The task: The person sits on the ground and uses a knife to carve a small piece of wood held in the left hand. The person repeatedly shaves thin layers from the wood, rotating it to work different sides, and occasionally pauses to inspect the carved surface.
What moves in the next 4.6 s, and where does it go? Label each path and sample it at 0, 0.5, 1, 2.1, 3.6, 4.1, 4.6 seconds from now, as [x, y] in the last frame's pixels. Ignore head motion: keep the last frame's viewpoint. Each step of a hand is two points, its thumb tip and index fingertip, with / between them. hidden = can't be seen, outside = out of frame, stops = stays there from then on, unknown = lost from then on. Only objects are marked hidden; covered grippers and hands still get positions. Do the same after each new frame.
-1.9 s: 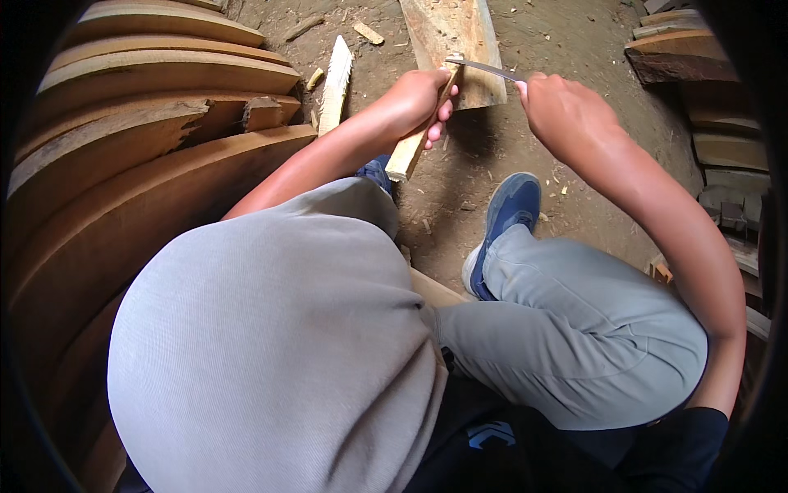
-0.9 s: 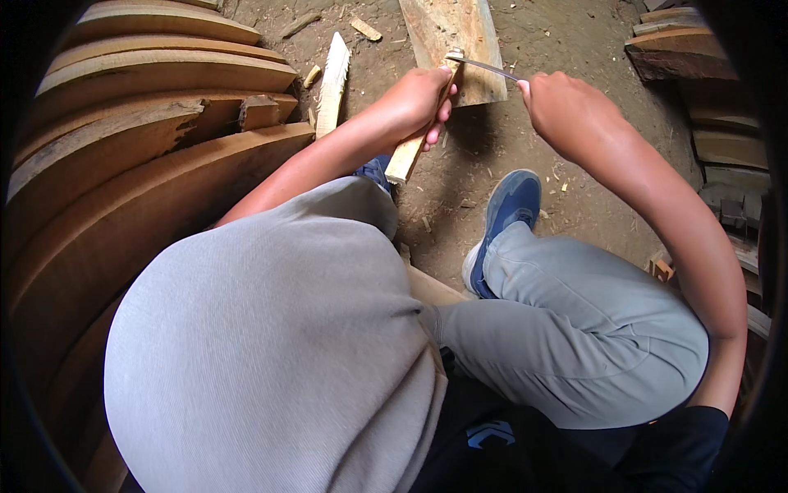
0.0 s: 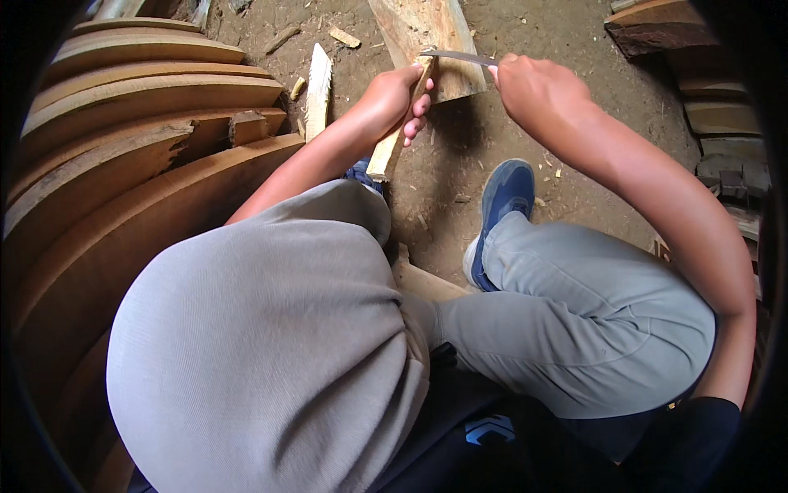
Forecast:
small carved wooden stick: [401, 120] [403, 120] [401, 116] [394, 120] [402, 137] [409, 141] [426, 136]
curved-blade knife: [480, 60] [477, 70] [477, 48] [482, 57] [457, 57] [461, 57] [499, 43]
left hand: [419, 67]/[431, 87] [420, 66]/[433, 89] [419, 67]/[432, 86] [415, 68]/[425, 92] [446, 104]/[436, 136] [457, 113]/[440, 143] [469, 123]/[453, 145]
right hand: [509, 78]/[519, 87] [496, 80]/[520, 105] [503, 68]/[517, 72] [519, 81]/[523, 77] [483, 97]/[482, 89] [479, 91]/[482, 91] [495, 78]/[513, 84]

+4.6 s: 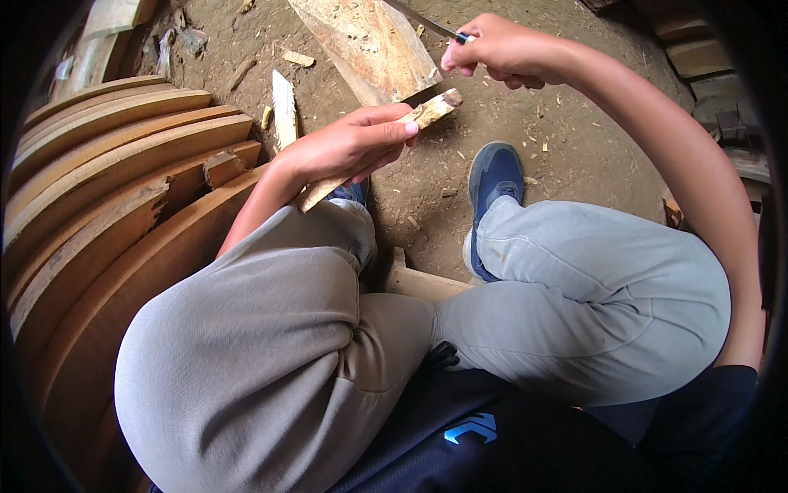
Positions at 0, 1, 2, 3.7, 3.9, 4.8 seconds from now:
curved-blade knife: [437, 28] [451, 44] [446, 51] [426, 62] [427, 63] [419, 58]
left hand: [417, 122]/[409, 148] [411, 112]/[416, 146] [391, 103]/[405, 145] [398, 89]/[403, 111] [406, 106]/[400, 122] [400, 103]/[393, 117]
right hand: [441, 66]/[464, 68] [462, 89]/[461, 98] [446, 80]/[468, 107] [442, 61]/[492, 80] [446, 65]/[483, 81] [466, 80]/[464, 80]

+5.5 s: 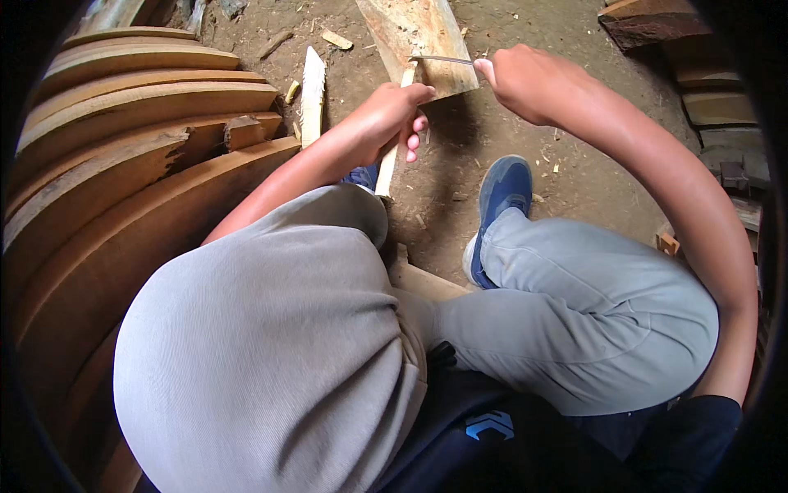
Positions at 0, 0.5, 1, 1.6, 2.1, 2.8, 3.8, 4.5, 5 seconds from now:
curved-blade knife: [462, 60] [463, 68] [462, 63] [463, 59] [461, 56] [464, 63] [464, 52] [470, 57] [473, 37]
right hand: [482, 63]/[517, 85] [478, 72]/[509, 92] [507, 99]/[501, 94] [485, 67]/[506, 82] [482, 65]/[509, 79] [490, 69]/[512, 84] [486, 62]/[509, 72] [496, 71]/[507, 79] [496, 48]/[522, 63]

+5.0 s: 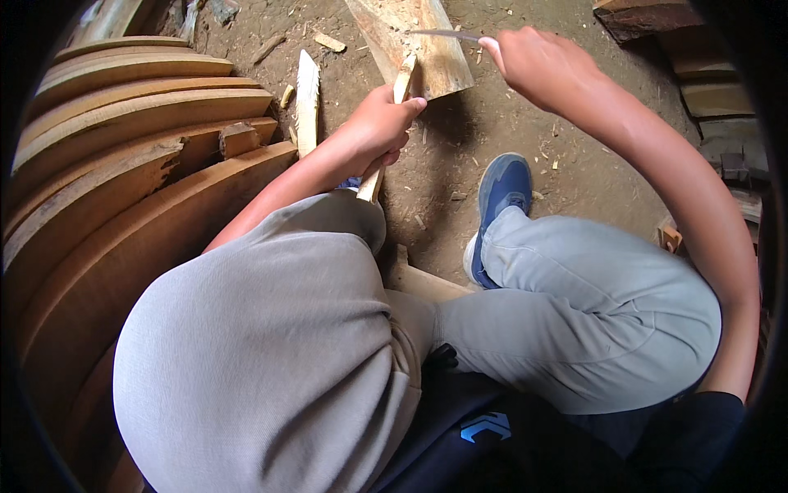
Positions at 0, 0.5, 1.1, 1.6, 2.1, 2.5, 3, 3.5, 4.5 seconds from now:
small carved wooden stick: [388, 128] [391, 132] [390, 130] [384, 130] [383, 127] [386, 131] [394, 132] [385, 131] [370, 121]
curved-blade knife: [464, 36] [459, 66] [454, 57] [453, 53] [461, 49] [458, 62] [456, 60] [458, 53] [465, 25]
right hand: [488, 45]/[515, 59] [474, 67]/[514, 91] [463, 67]/[492, 76] [469, 62]/[499, 66] [480, 54]/[513, 75] [476, 66]/[509, 85] [485, 74]/[500, 84] [473, 62]/[504, 64] [482, 34]/[508, 51]

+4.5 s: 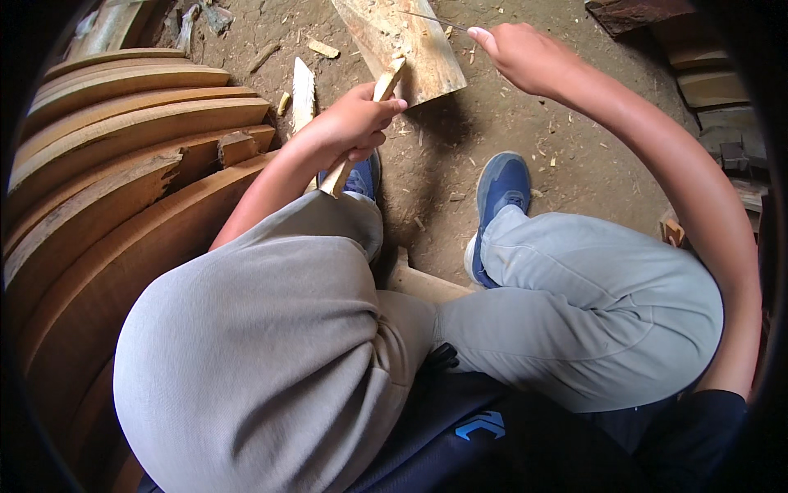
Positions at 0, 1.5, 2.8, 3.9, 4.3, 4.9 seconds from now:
small carved wooden stick: [363, 127] [391, 141] [379, 128] stops
curved-blade knife: [453, 26] [439, 41] [476, 51] [462, 71] [441, 64] [457, 47]
left hand: [409, 102]/[396, 107] [442, 136]/[429, 136] [414, 111]/[396, 123] stops
right hand: [470, 34]/[498, 49] [464, 84]/[469, 79] [496, 67]/[515, 73] [488, 70]/[498, 66] [463, 63]/[472, 58] [480, 51]/[496, 59]

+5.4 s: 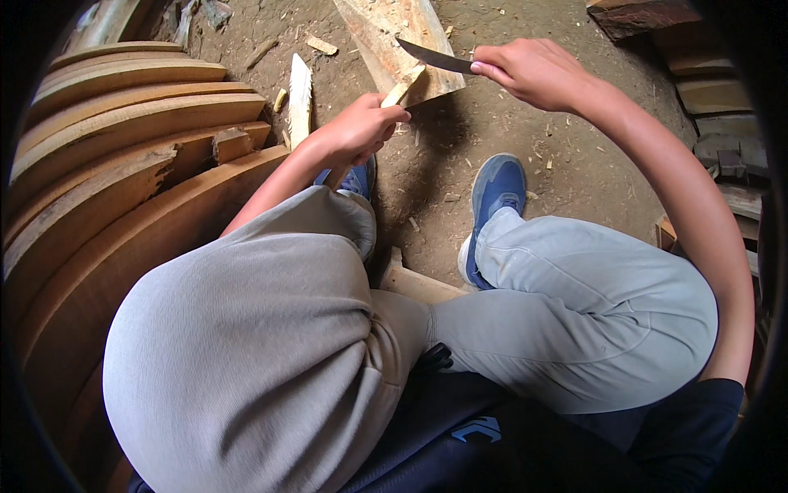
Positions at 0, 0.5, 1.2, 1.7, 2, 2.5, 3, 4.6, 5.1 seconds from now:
small carved wooden stick: [373, 126] [372, 127] [388, 133] [394, 136] [395, 136] [393, 126] [344, 84] [291, 76] [359, 27]
curved-blade knife: [453, 64] [447, 47] [467, 30] [509, 49] [466, 50] outside [477, 36] [553, 1] [560, 46]
low wooden stool: [395, 37] [395, 37] [395, 37] [395, 37] [395, 37] [395, 37] [395, 37] [423, 27] [436, 39]
left hand: [406, 114]/[389, 126] [402, 110]/[388, 127] [423, 101]/[401, 128] [426, 107]/[401, 126] [427, 101]/[406, 126] [421, 92]/[413, 111] [367, 48]/[354, 61] [329, 41]/[323, 61] [397, 7]/[380, 21]
right hand: [480, 66]/[492, 67] [473, 55]/[484, 55] [488, 43]/[498, 54] [502, 44]/[522, 67] [484, 57]/[514, 88] [518, 16]/[554, 27] [442, 70]/[481, 65] [513, 14]/[535, 15] [510, 26]/[522, 44]

